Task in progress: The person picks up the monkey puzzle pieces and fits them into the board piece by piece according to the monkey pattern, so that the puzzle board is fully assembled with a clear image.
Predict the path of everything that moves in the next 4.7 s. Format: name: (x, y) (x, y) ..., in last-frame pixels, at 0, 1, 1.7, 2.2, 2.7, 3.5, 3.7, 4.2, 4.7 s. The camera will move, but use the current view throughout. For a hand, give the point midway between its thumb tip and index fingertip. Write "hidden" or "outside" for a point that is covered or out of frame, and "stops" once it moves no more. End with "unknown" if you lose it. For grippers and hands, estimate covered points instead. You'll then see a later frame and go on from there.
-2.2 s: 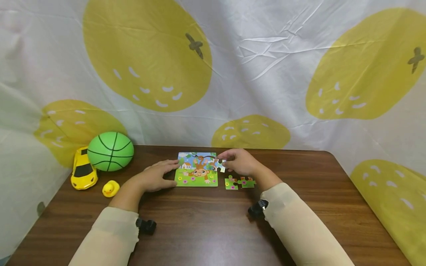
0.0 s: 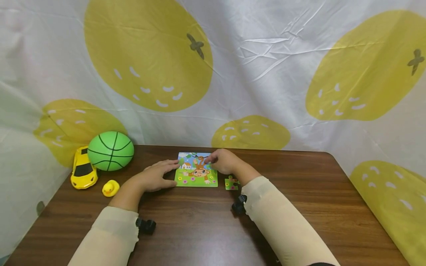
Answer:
green corner puzzle piece with flowers: (231, 184) (231, 184) (231, 184) (231, 184) (230, 184) (220, 182) (213, 182) (191, 177) (184, 176)
right hand: (211, 163) (206, 167) (219, 167) (229, 175) (231, 181) (223, 180) (215, 180) (195, 175) (189, 174)

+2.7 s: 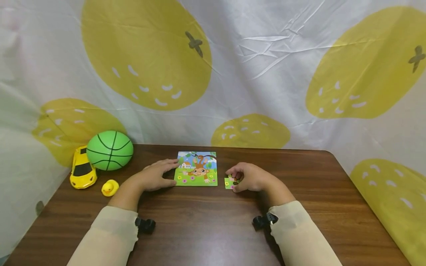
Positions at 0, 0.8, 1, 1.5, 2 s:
green corner puzzle piece with flowers: (230, 183) (220, 182) (213, 182) (190, 176) (183, 176)
right hand: (231, 180) (223, 179) (215, 179) (195, 174) (189, 173)

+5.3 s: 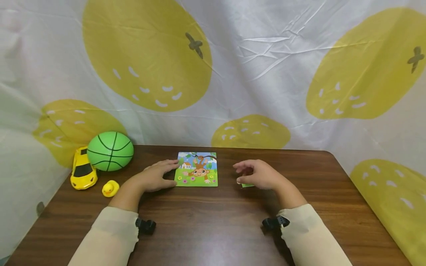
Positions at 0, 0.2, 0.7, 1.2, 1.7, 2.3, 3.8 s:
green edge puzzle piece with monkey face: (247, 183) (247, 183) (245, 182) (247, 180) (237, 181) (205, 174) (197, 180)
right hand: (236, 172) (242, 173) (246, 178) (246, 177) (236, 174) (207, 169) (197, 173)

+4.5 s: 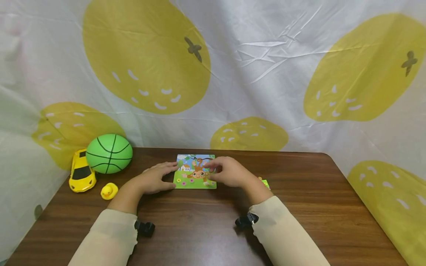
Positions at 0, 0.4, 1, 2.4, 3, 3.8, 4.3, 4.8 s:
green corner puzzle piece with monkey hand: (265, 183) (265, 183) (265, 183) (257, 184) (222, 179) (209, 178) (209, 179) hidden

